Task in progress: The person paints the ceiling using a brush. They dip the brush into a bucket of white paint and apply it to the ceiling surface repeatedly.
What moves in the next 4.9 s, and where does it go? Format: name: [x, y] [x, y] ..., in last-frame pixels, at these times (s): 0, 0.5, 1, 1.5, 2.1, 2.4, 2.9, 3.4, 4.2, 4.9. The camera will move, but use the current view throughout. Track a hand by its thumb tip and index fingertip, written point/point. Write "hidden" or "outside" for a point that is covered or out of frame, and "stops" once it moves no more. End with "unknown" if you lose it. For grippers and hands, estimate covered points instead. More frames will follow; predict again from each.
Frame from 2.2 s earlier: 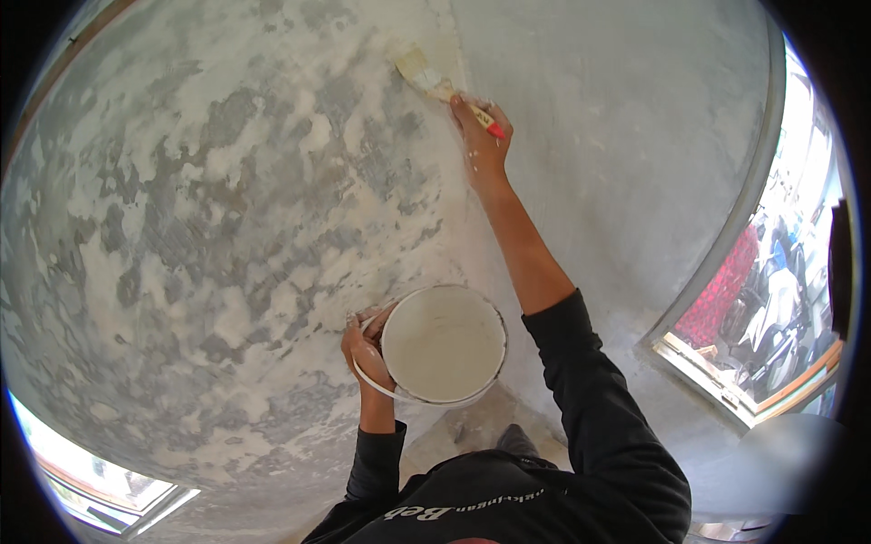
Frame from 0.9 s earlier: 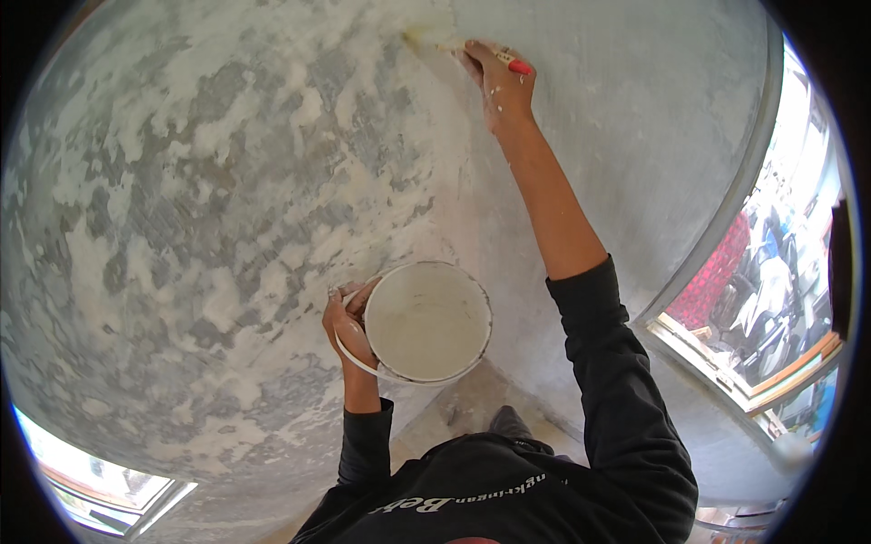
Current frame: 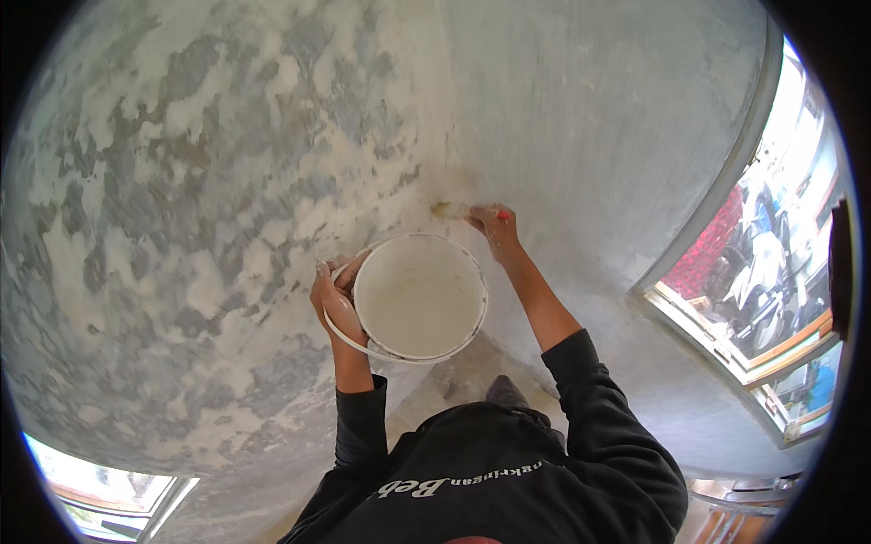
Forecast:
paintbrush with red-tipped handle: [467, 211] [455, 65] [446, 157] [464, 198] [448, 225] [464, 248] [465, 175] [465, 245] [460, 201] [463, 222]
white paint bucket: [419, 296] [412, 303] [412, 303] [411, 307] [399, 327] [405, 329] [416, 326] stops
left hand: [317, 263]/[346, 262] [310, 269]/[339, 266] [314, 266]/[342, 264] [317, 272]/[343, 269] [311, 296]/[333, 292] [317, 295]/[342, 292] [327, 289]/[352, 286] [327, 293]/[353, 294] stops
right hand: [472, 207]/[474, 207] [460, 58]/[463, 60] [456, 159]/[456, 163] [466, 195]/[468, 195] [457, 227]/[459, 227] [469, 245]/[471, 244] [472, 174]/[475, 175] [470, 244]/[473, 243] [471, 205]/[473, 204] [472, 222]/[475, 220]

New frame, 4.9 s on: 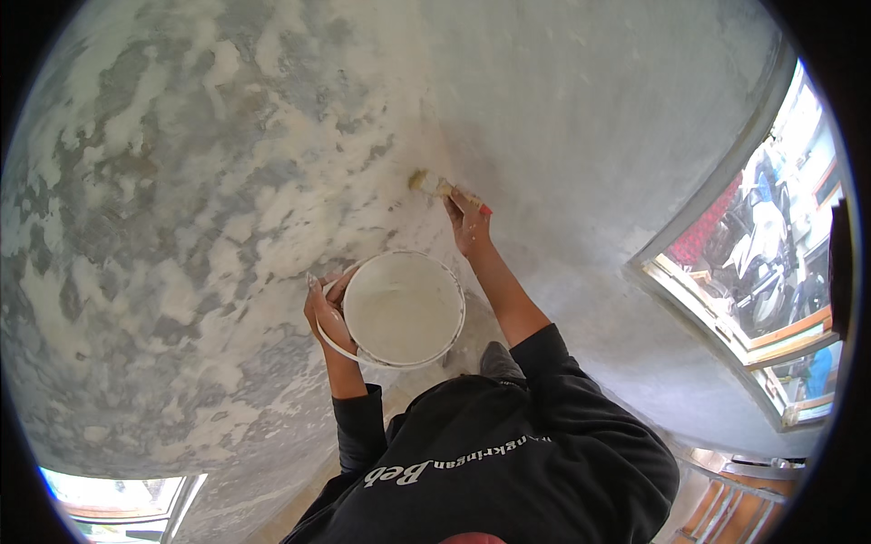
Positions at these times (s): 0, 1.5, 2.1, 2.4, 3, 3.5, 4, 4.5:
paintbrush with red-tipped handle: [446, 190] [446, 97] [464, 176] [448, 88] [446, 150] [424, 136] [466, 74] [465, 299]
white paint bucket: [403, 309] [417, 288] [423, 289] [417, 289] [417, 292] [411, 303] [408, 311] [477, 302]
left hand: [310, 278]/[337, 276] [319, 250]/[347, 248] [322, 249]/[354, 247] [319, 251]/[349, 247] [322, 254]/[351, 251] [317, 263]/[345, 259] [305, 279]/[337, 270] [371, 278]/[394, 270]
right hand: [455, 190]/[460, 188] [451, 99]/[457, 99] [465, 168]/[476, 170] [445, 81]/[451, 83] [449, 151]/[455, 150] [429, 120]/[440, 122] [500, 83]/[488, 72] [469, 306]/[461, 291]

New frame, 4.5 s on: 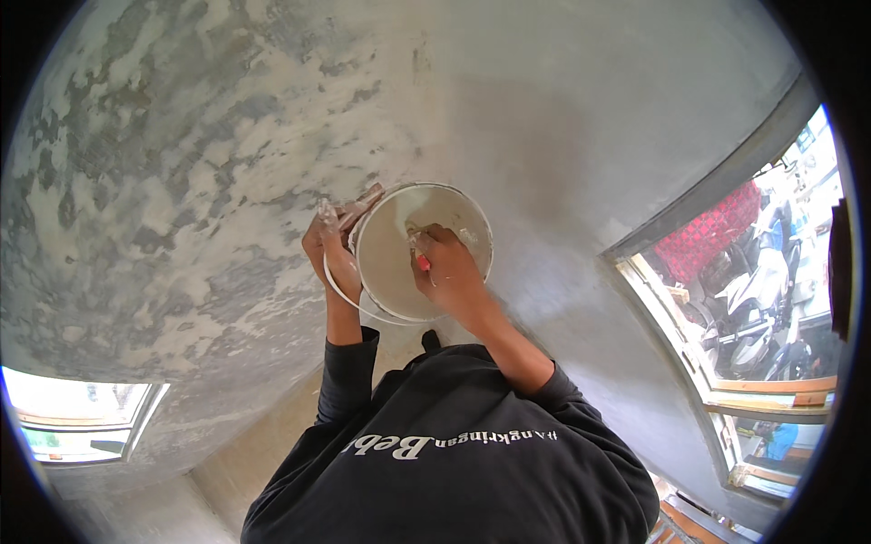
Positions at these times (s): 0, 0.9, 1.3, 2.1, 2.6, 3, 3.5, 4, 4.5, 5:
paintbrush with red-tipped handle: [418, 249] [469, 297] [465, 302] [466, 304] [458, 307] [459, 314] [463, 302] [467, 309] [472, 302] [502, 243]
white paint bucket: [422, 253] [472, 302] [472, 311] [466, 319] [461, 318] [470, 322] [460, 316] [475, 314] [474, 311] [459, 276]
left hand: [322, 211]/[349, 208] [455, 273]/[458, 264] [446, 283]/[451, 281] [435, 290]/[446, 289] [427, 285]/[441, 286] [426, 289]/[437, 287] [395, 276]/[415, 274] [408, 266]/[431, 266] [404, 259]/[427, 259] [364, 218]/[395, 216]
right hand: [420, 257]/[415, 240] [460, 298]/[459, 291] [453, 304]/[461, 302] [456, 305]/[462, 297] [445, 318]/[449, 300] [450, 320]/[453, 308] [462, 301]/[459, 298] [470, 303]/[461, 295] [478, 291]/[468, 294] [536, 224]/[520, 228]

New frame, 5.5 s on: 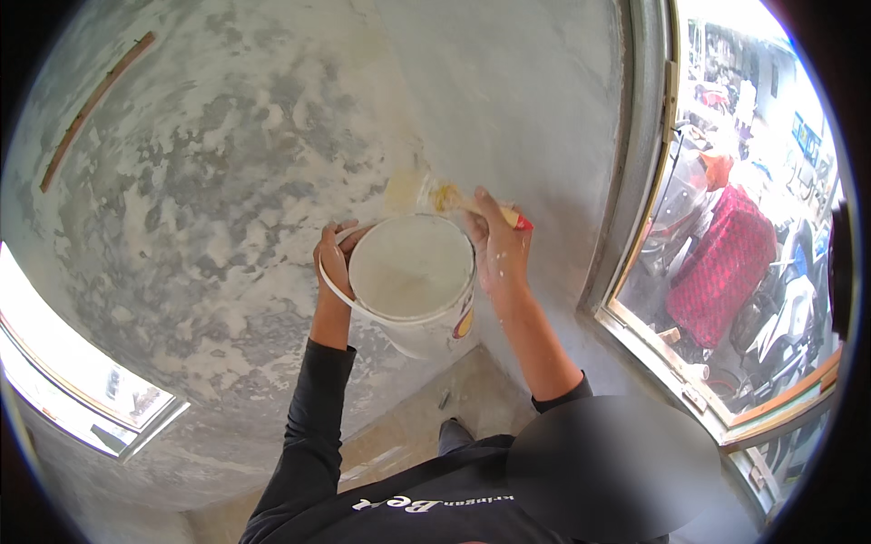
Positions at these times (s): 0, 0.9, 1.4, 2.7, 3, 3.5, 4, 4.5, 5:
paintbrush with red-tipped handle: [456, 201] [387, 59] [439, 172] [476, 217] [436, 155] [404, 63] [459, 204] [403, 77] [411, 80]
white paint bucket: [414, 279] [361, 215] [361, 232] [372, 237] [366, 239] [361, 242] [367, 240] [362, 242] [360, 242]
left hand: [331, 225]/[354, 223] [278, 165]/[304, 161] [285, 181]/[309, 179] [301, 184]/[323, 183] [295, 186]/[318, 186] [293, 186]/[314, 186] [302, 181]/[325, 181] [296, 187]/[318, 187] [296, 186]/[320, 186]
right hand: [482, 191]/[486, 204] [399, 56]/[411, 63] [447, 166]/[458, 170] [454, 210]/[461, 211] [432, 144]/[441, 146] [412, 56]/[424, 57] [451, 194]/[458, 196] [398, 71]/[406, 74] [410, 78]/[421, 80]

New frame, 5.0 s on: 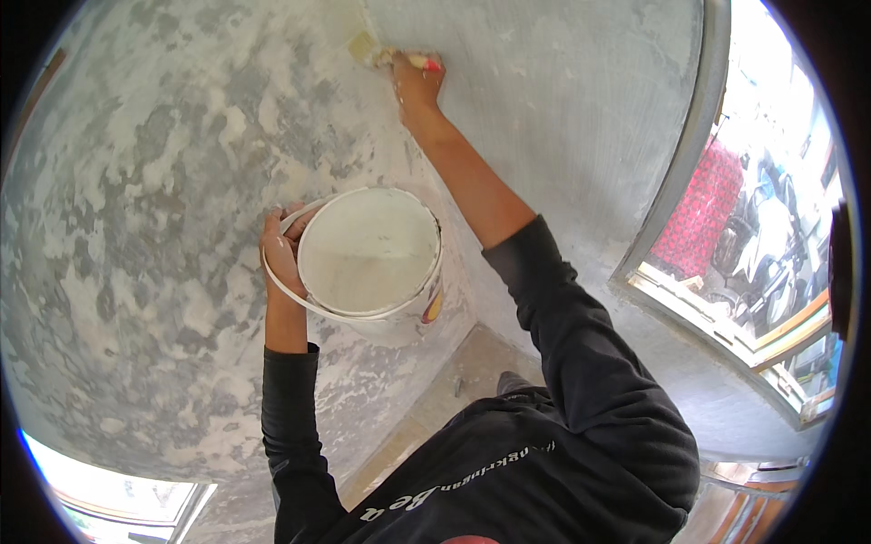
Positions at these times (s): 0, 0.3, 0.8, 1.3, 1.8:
paintbrush with red-tipped handle: [392, 57] [421, 139] [422, 123] [411, 89] [446, 206]
white paint bucket: [372, 261] [384, 257] [382, 268] [376, 274] [389, 273]
left hand: [275, 210]/[302, 204] [292, 202]/[317, 197] [290, 214]/[316, 210] [281, 228]/[306, 223] [298, 228]/[323, 222]
right hand: [392, 54]/[404, 56] [426, 134]/[437, 138] [417, 111]/[433, 113] [407, 88]/[419, 95] [445, 199]/[451, 203]

